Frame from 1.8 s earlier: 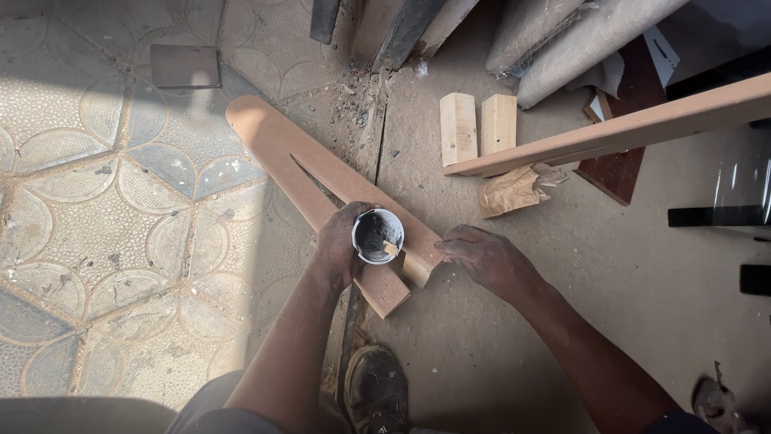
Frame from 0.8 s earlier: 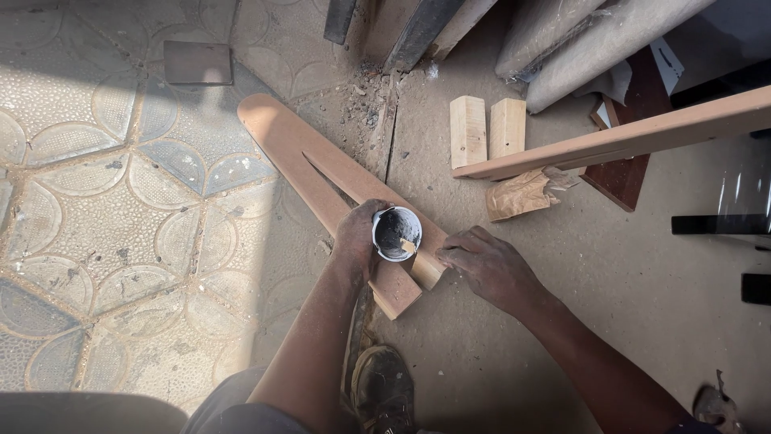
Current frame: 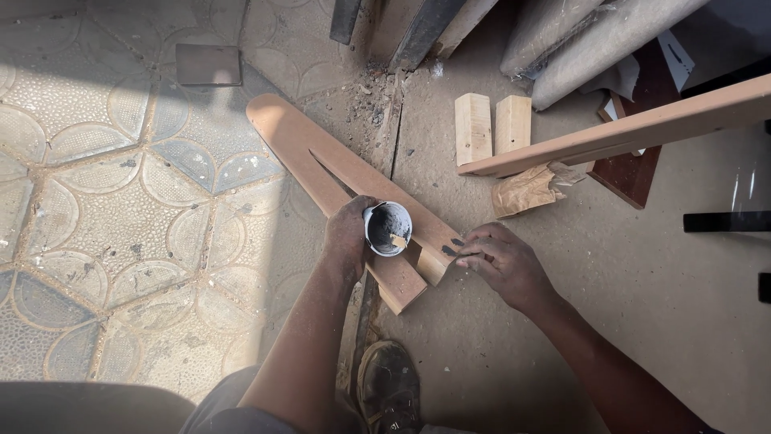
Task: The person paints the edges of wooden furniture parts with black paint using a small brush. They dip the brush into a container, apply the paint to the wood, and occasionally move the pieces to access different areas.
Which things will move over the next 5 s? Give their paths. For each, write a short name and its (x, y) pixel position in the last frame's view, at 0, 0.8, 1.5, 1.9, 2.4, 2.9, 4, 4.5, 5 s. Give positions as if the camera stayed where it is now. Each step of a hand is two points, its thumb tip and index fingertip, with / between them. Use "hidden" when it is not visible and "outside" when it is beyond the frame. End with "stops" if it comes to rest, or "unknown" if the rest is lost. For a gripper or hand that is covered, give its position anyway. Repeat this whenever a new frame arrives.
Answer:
small white cup of black paint: (387, 229) (370, 229) (373, 230) (377, 232) (373, 232) (370, 231) (373, 232) (368, 233) (366, 233)
small thin paint applicator: (464, 254) (416, 265) hidden hidden hidden (421, 274) hidden hidden hidden
left hand: (373, 201)/(378, 206) (357, 201)/(359, 209) (359, 202)/(364, 209) (363, 206)/(367, 214) (359, 204)/(363, 215) (352, 202)/(357, 212) (353, 206)/(356, 215) (347, 207)/(351, 218) (344, 207)/(348, 215)
right hand: (464, 254)/(463, 253) (422, 268)/(413, 260) (412, 271)/(419, 275) (412, 269)/(419, 276) (412, 296)/(416, 287) (424, 275)/(426, 278) (411, 286)/(410, 284) (409, 286)/(412, 290) (413, 301)/(412, 289)

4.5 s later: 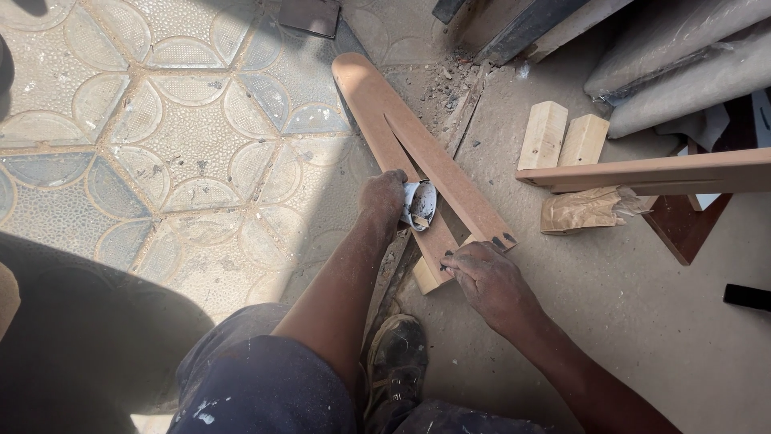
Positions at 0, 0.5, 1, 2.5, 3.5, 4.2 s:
small white cup of black paint: (419, 205) (417, 205) (419, 205) (425, 201) (438, 210) (414, 216)
small thin paint applicator: hidden hidden hidden (462, 257) (465, 224) (474, 177)
left hand: (407, 174)/(405, 186) (404, 174)/(403, 183) (407, 176)/(406, 185) (415, 168)/(415, 179) (434, 179)/(440, 192) (401, 182)/(402, 191)
right hand: (454, 265)/(454, 270) (453, 281)/(453, 270) (460, 271)/(462, 271) (466, 258)/(465, 259) (482, 214)/(473, 214) (491, 182)/(474, 183)

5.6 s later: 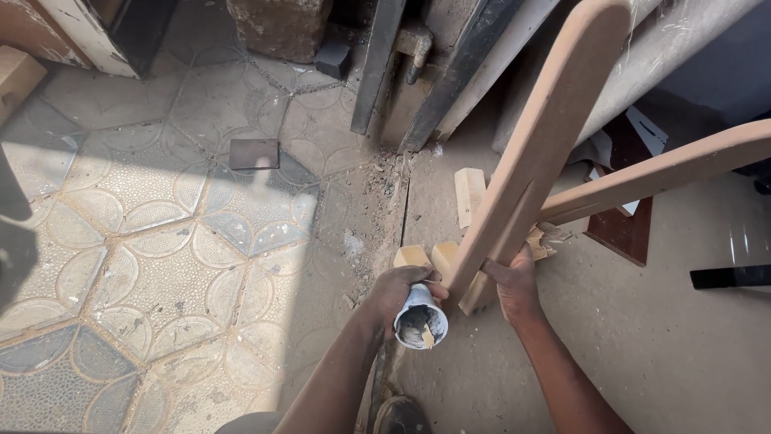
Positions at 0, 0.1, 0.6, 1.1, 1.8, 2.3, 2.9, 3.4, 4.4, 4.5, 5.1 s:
small white cup of black paint: (420, 322) (416, 306) (403, 286) (395, 279) (374, 269) (390, 149) outside outside outside outside outside
small thin paint applicator: hidden hidden hidden hidden hidden (448, 46) outside hidden hidden hidden hidden
forked wooden furniture leg with two blocks: (524, 187) (547, 192) (522, 191) (549, 231) (595, 202) stops
left hand: (425, 270)/(432, 279) (406, 267)/(412, 273) (388, 263)/(393, 272) (382, 253)/(387, 261) (348, 245)/(364, 243) (309, 94)/(352, 114) outside outside outside outside outside
right hand: (473, 260)/(498, 239) (480, 248)/(507, 224) (470, 237)/(498, 212) (474, 255)/(494, 248) (411, 252)/(428, 261) (486, 47)/(449, 66) outside outside outside outside outside

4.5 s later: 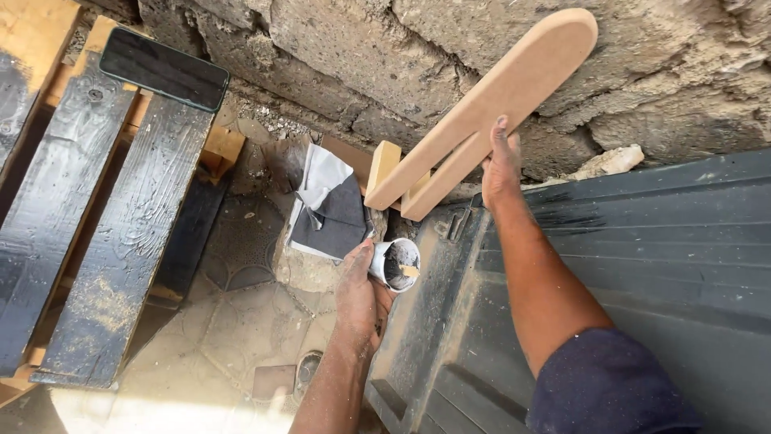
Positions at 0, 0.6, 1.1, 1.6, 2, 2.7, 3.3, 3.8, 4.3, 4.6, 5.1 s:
small white cup of black paint: (396, 262) (338, 368) outside outside outside outside outside outside outside outside outside
forked wooden furniture leg with two blocks: (473, 130) (465, 187) (410, 341) outside outside outside outside outside stops
left hand: (360, 250)/(368, 249) (315, 335)/(326, 329) outside outside outside outside outside outside outside outside outside
right hand: (503, 112)/(509, 117) (506, 183)/(475, 191) (429, 321)/(427, 337) outside outside outside outside outside outside outside outside

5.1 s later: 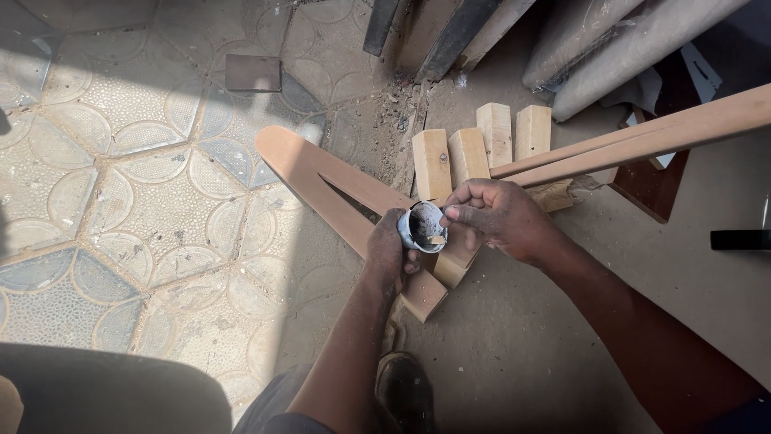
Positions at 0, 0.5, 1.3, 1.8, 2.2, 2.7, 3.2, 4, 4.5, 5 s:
small white cup of black paint: (423, 227) (407, 215) (410, 216) (417, 221) (415, 217) (414, 219) (418, 220) (412, 214) (389, 204) (392, 212)
small thin paint applicator: (445, 213) (460, 221) (452, 229) (447, 233) (451, 234) (456, 235) (460, 236) (477, 238) (430, 258) hidden
left hand: (400, 209)/(409, 225) (383, 199)/(393, 213) (382, 200)/(391, 216) (390, 202)/(399, 219) (389, 202)/(398, 219) (388, 201)/(397, 218) (390, 203)/(400, 219) (382, 198)/(393, 215) (358, 194)/(372, 209) (361, 199)/(373, 214)
right hand: (451, 211)/(447, 213) (474, 217)/(464, 218) (462, 230)/(462, 228) (456, 238)/(463, 235) (463, 264)/(462, 244) (469, 250)/(471, 243) (471, 240)/(469, 239) (488, 244)/(484, 240) (442, 264)/(440, 266) (425, 271)/(432, 272)

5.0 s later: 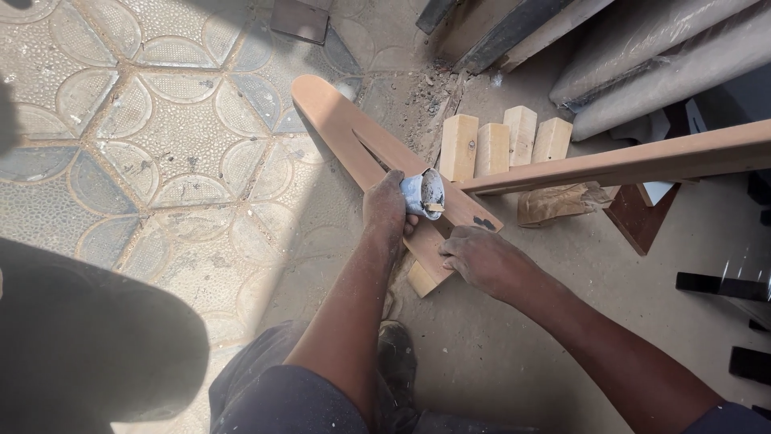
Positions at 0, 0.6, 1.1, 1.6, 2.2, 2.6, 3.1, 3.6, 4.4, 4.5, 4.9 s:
small white cup of black paint: (424, 194) (429, 199) (429, 201) (430, 203) (431, 200) (433, 200) (428, 203) (428, 202) (423, 201) (423, 202) (430, 211)
small thin paint applicator: hidden hidden hidden hidden hidden (447, 261) (454, 264) (452, 258) (454, 266) (458, 265) (462, 212)
left hand: (397, 175)/(405, 192) (402, 180)/(410, 196) (404, 184)/(412, 202) (404, 183)/(413, 199) (408, 182)/(414, 200) (409, 183)/(416, 200) (406, 184)/(411, 200) (406, 182)/(412, 200) (403, 181)/(409, 197) (404, 181)/(410, 196) (417, 188)/(420, 200)
right hand: (445, 256)/(448, 259) (448, 253)/(450, 261) (455, 276)/(443, 262) (466, 273)/(464, 270) (442, 267)/(441, 272) (452, 280)/(441, 274) (457, 275)/(457, 273) (464, 260)/(451, 260) (461, 279)/(458, 279) (462, 276)/(459, 274) (474, 213)/(461, 211)

